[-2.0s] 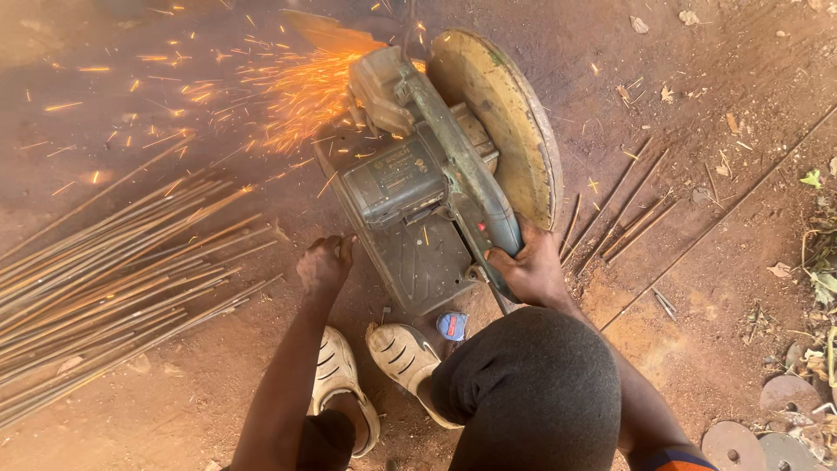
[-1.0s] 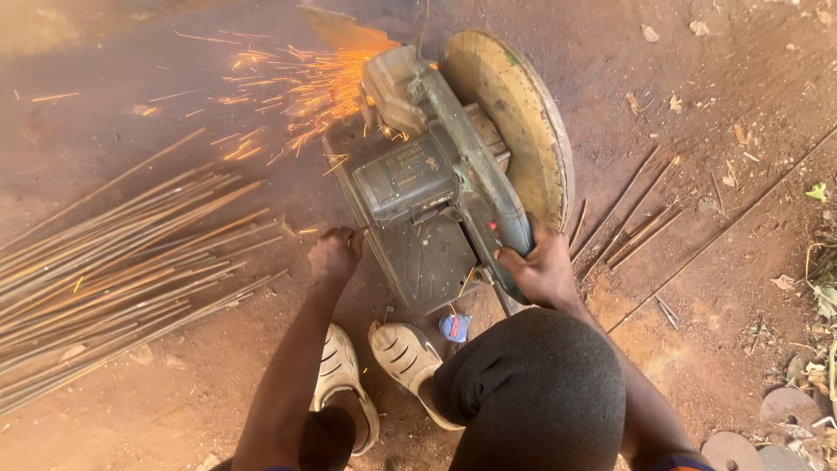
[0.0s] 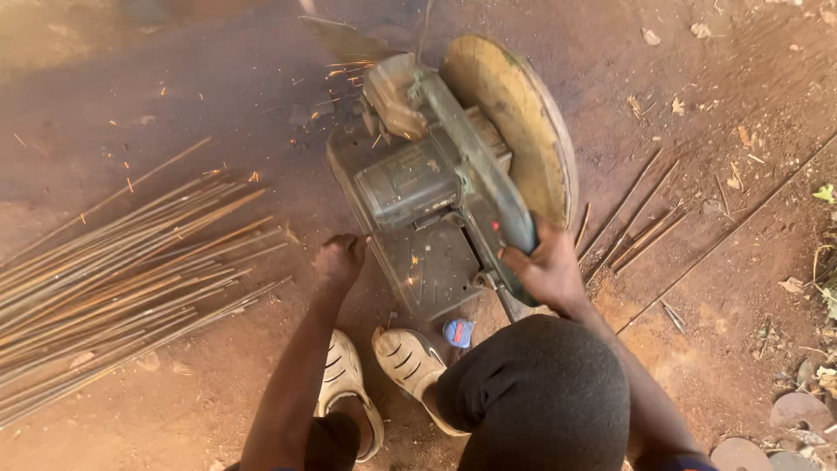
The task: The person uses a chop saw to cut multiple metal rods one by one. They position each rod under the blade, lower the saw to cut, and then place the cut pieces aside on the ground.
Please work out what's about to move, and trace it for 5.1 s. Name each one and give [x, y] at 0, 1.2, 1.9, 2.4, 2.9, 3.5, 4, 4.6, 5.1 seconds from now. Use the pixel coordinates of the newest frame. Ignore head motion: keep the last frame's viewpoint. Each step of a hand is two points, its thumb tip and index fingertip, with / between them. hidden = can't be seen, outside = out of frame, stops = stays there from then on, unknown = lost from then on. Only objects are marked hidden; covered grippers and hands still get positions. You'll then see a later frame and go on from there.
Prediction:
left hand: [368, 239]/[359, 245] [372, 237]/[360, 245] [378, 241]/[366, 248] [380, 239]/[367, 243] [374, 237]/[368, 243] [376, 236]/[367, 241] [377, 237]/[369, 240] [374, 237]/[373, 241] [379, 237]/[373, 235]

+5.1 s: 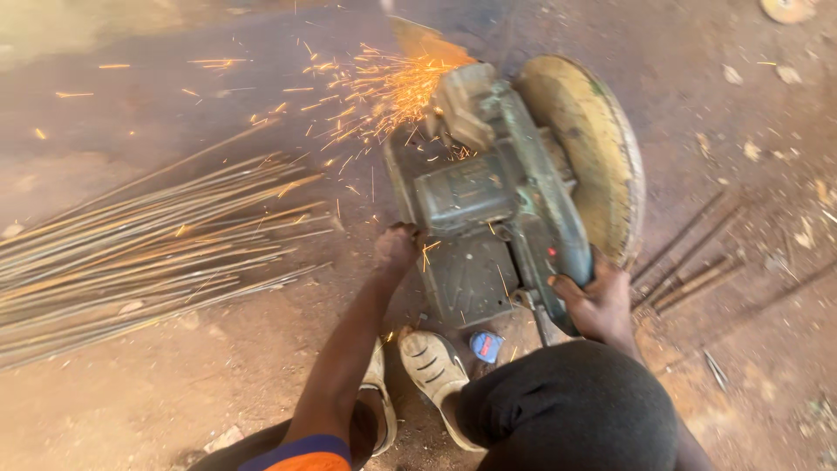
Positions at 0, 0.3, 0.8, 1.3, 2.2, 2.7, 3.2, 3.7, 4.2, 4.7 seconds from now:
left hand: [423, 233]/[418, 231] [428, 232]/[419, 233] [428, 233]/[424, 231] [430, 232]/[428, 229] [427, 234]/[428, 227] [434, 233]/[427, 230] [437, 231]/[430, 226] [438, 232]/[434, 225] [433, 230]/[430, 227] [442, 231]/[442, 222]
right hand: [555, 277]/[565, 257] [555, 279]/[561, 261] [558, 290]/[565, 263] [563, 283]/[568, 257] [562, 288]/[573, 257] [572, 282]/[576, 248] [565, 283]/[575, 251] [559, 284]/[571, 252] [569, 275]/[572, 248] [561, 286]/[574, 252]

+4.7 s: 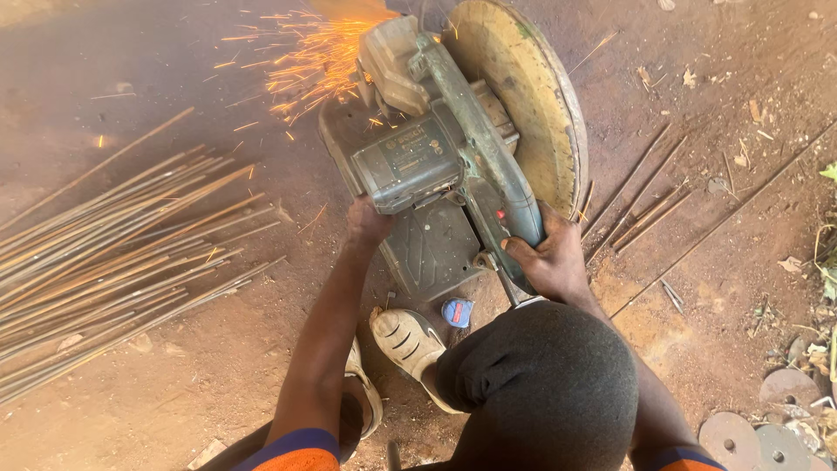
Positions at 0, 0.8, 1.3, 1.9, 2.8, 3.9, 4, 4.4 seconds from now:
left hand: [393, 206]/[392, 196] [401, 203]/[392, 192] [402, 203]/[395, 194] [400, 190]/[400, 187] stops

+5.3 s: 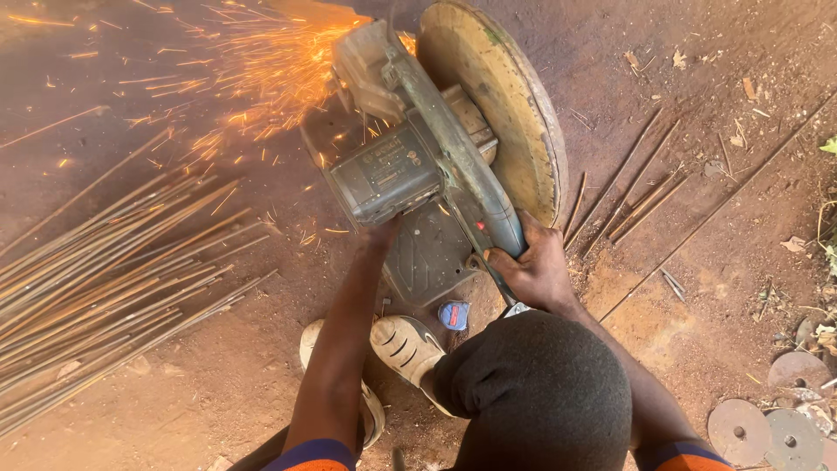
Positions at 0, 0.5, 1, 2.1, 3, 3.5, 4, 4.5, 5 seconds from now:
chop saw with yellow blade guard: [446, 150] [443, 145] [443, 148] [450, 138] [447, 148] [448, 141] [429, 75] [433, 96] [433, 95]
left hand: [398, 201]/[392, 188] [398, 200]/[391, 188] [406, 198]/[397, 187] [407, 195]/[398, 186] [417, 197]/[404, 182] [415, 196]/[399, 180] [391, 195]/[378, 179] [395, 196]/[382, 190] [395, 189]/[388, 191]
right hand: [496, 255]/[501, 228] [499, 249]/[495, 214] [493, 251]/[497, 221] [500, 243]/[501, 214] [496, 251]/[501, 219] [502, 241]/[501, 201] [480, 112]/[500, 90] [480, 167]/[481, 141] [483, 167]/[483, 140]

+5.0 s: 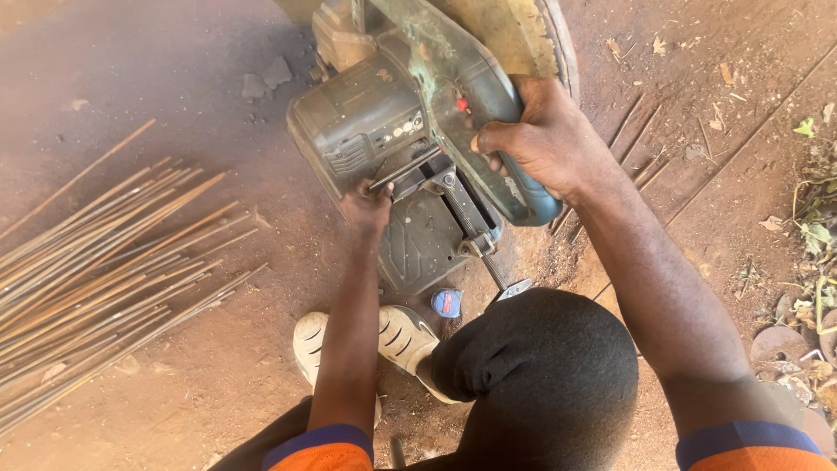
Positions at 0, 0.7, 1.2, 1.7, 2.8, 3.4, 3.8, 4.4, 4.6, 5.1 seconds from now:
chop saw with yellow blade guard: [428, 76] [428, 95] [430, 77] [432, 71] [445, 128] [439, 129] [437, 131] [444, 127] [439, 120] [436, 92]
thin metal rod: [405, 169] [402, 173] [408, 170] [409, 167] [405, 189] hidden hidden hidden [407, 186] [405, 174]
left hand: [388, 180]/[381, 183] [386, 181]/[368, 182] [382, 185]/[372, 183] [379, 195]/[383, 188] [385, 207]/[391, 183] [388, 202]/[388, 187] [379, 211]/[379, 197] [375, 214]/[383, 200] [381, 203]/[386, 185] [385, 187]/[378, 172]
right hand: [478, 143]/[476, 118] [482, 169]/[478, 139] [479, 137]/[472, 108] [480, 134]/[475, 106] [487, 224]/[484, 196] [487, 229]/[482, 200] [483, 231]/[483, 200] [499, 226]/[488, 194] [496, 219]/[492, 194] [499, 176]/[496, 154]

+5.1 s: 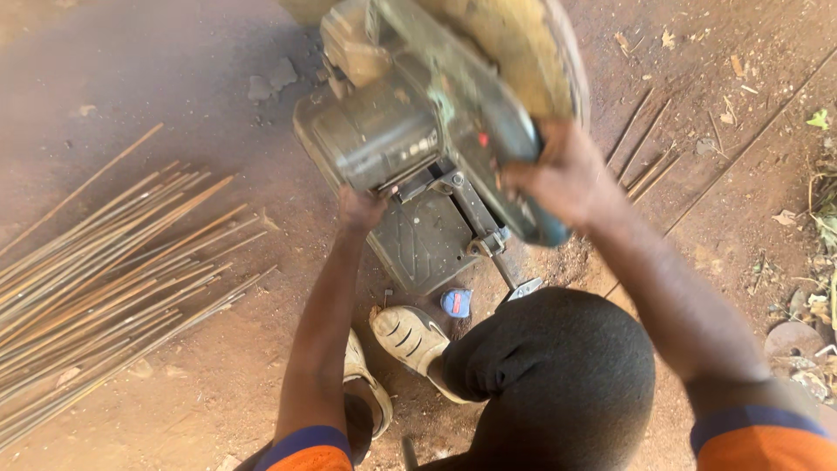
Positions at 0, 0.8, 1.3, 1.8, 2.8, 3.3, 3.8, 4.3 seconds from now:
chop saw with yellow blade guard: [445, 94] [445, 111] [448, 132] [445, 134] [447, 130] [447, 134] [450, 132] [443, 119]
left hand: [391, 190]/[384, 175] [384, 175]/[384, 171] [393, 186]/[379, 173] stops
right hand: [510, 178]/[507, 156] [506, 195]/[500, 169] [498, 231]/[498, 200] [499, 232]/[497, 200] [496, 227]/[492, 197] [500, 232]/[499, 202] [502, 234]/[503, 197] [504, 223]/[500, 194]

